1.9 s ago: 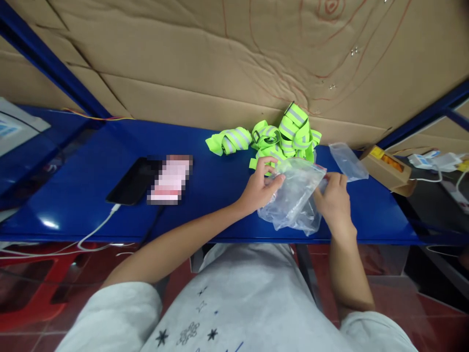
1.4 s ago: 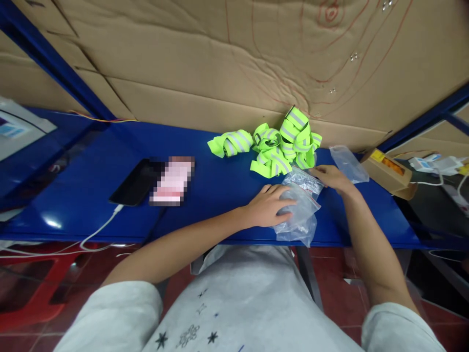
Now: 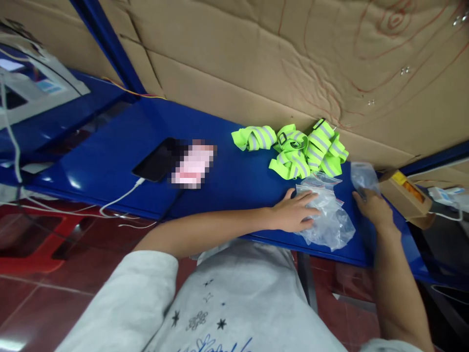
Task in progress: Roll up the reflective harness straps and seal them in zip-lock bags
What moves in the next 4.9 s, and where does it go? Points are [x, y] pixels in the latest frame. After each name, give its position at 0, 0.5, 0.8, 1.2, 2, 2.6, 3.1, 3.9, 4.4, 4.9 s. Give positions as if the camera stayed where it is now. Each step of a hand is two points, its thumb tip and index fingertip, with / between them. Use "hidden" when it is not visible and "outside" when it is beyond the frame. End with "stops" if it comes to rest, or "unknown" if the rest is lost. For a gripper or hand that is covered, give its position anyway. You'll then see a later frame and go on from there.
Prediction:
stack of clear zip-lock bags: [325, 212] [324, 215] [320, 209] [319, 207] [332, 219] [371, 187] [363, 186] stops
single clear zip-lock bag: [365, 180] [334, 205] hidden hidden hidden hidden hidden hidden hidden hidden
left hand: [313, 221]/[320, 215] [314, 220]/[316, 217] [315, 200]/[315, 203] [313, 203]/[299, 191] [320, 219]/[331, 202] [330, 230]/[340, 220] [339, 225]/[349, 228] [327, 189]/[329, 171] [285, 140]/[280, 111] [274, 148]/[260, 125]
right hand: [355, 192]/[363, 187] [334, 240]/[326, 221] [315, 212]/[319, 195] [330, 211]/[337, 199] [340, 214]/[344, 204] [372, 181]/[417, 176] unknown

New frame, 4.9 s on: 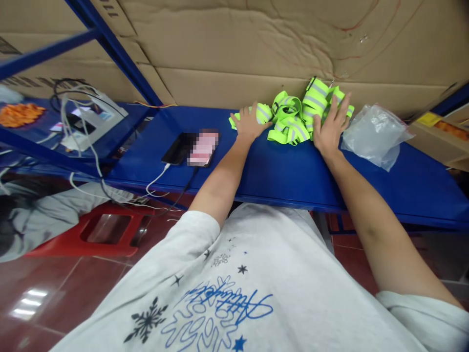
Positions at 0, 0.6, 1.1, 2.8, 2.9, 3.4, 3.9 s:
neon green reflective harness: [253, 115] [251, 115] [251, 115] [229, 117] [229, 115] [226, 126] [258, 102]
left hand: [271, 121]/[255, 102] [268, 120]/[258, 105] [267, 118]/[259, 108] [242, 102]/[239, 121] [243, 99]/[240, 118] [241, 109]/[244, 118] [252, 95]/[241, 97]
right hand: [315, 114]/[335, 96] [312, 117]/[327, 102] [312, 117]/[324, 104] [348, 111]/[334, 121] [347, 109]/[335, 122] [351, 105]/[336, 117] [335, 101]/[346, 101]

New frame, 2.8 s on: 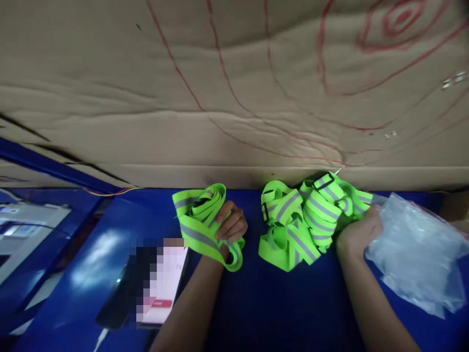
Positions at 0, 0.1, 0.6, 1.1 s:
neon green reflective harness: [206, 223] [204, 222] [206, 221] [244, 211]
left hand: [221, 207]/[221, 224] [221, 203]/[221, 222] [224, 191]/[229, 208] [233, 213]/[220, 198]
right hand: [376, 208]/[353, 209] [375, 206]/[357, 215] [381, 204]/[357, 209] [362, 214]/[371, 196]

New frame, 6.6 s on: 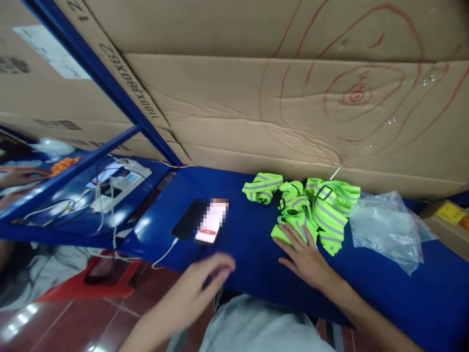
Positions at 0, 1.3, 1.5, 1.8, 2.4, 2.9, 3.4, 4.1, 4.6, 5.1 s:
neon green reflective harness: [262, 188] [280, 235] [282, 230] [278, 225] [274, 246] [266, 228] [265, 230] [273, 238] [273, 234] [280, 242]
left hand: [238, 254]/[243, 248] [277, 230]/[278, 203] [283, 234]/[277, 204] [266, 210]/[267, 201] [276, 232]/[272, 213] [260, 200]/[272, 201] unknown
right hand: [282, 258]/[273, 241] [281, 241]/[293, 214] [285, 237]/[295, 213] [292, 231]/[294, 213] [281, 279]/[284, 223] [291, 245]/[289, 229] [289, 261]/[285, 240] [306, 284]/[299, 273] [281, 278]/[276, 255] [334, 284]/[333, 269]

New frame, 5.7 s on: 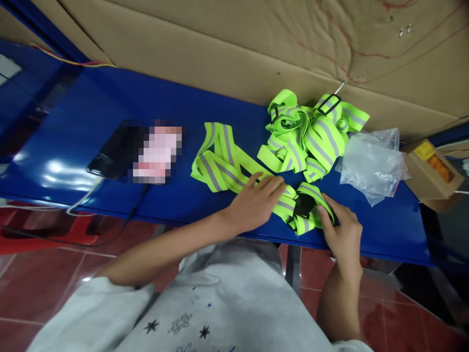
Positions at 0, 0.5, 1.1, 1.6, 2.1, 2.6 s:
neon green reflective harness: [256, 179] [260, 182] [228, 184] [231, 163] [234, 170] [236, 170]
left hand: [274, 197]/[285, 187] [293, 222]/[286, 208] [264, 235]/[269, 209] [263, 188]/[261, 180] [271, 187]/[267, 179] [268, 189]/[265, 183]
right hand: [321, 209]/[323, 197] [318, 205]/[318, 194] [278, 218]/[267, 199] [269, 182]/[257, 169] [275, 181]/[268, 176] [279, 184]/[266, 178]

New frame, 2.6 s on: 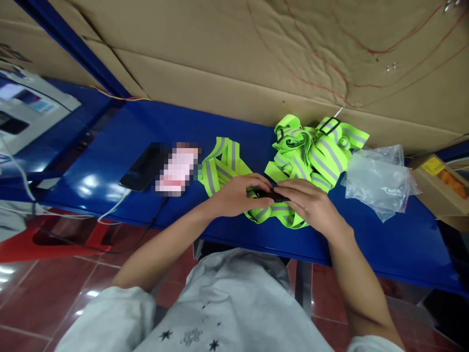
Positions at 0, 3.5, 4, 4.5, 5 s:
neon green reflective harness: [245, 184] hidden hidden [290, 204] [282, 202]

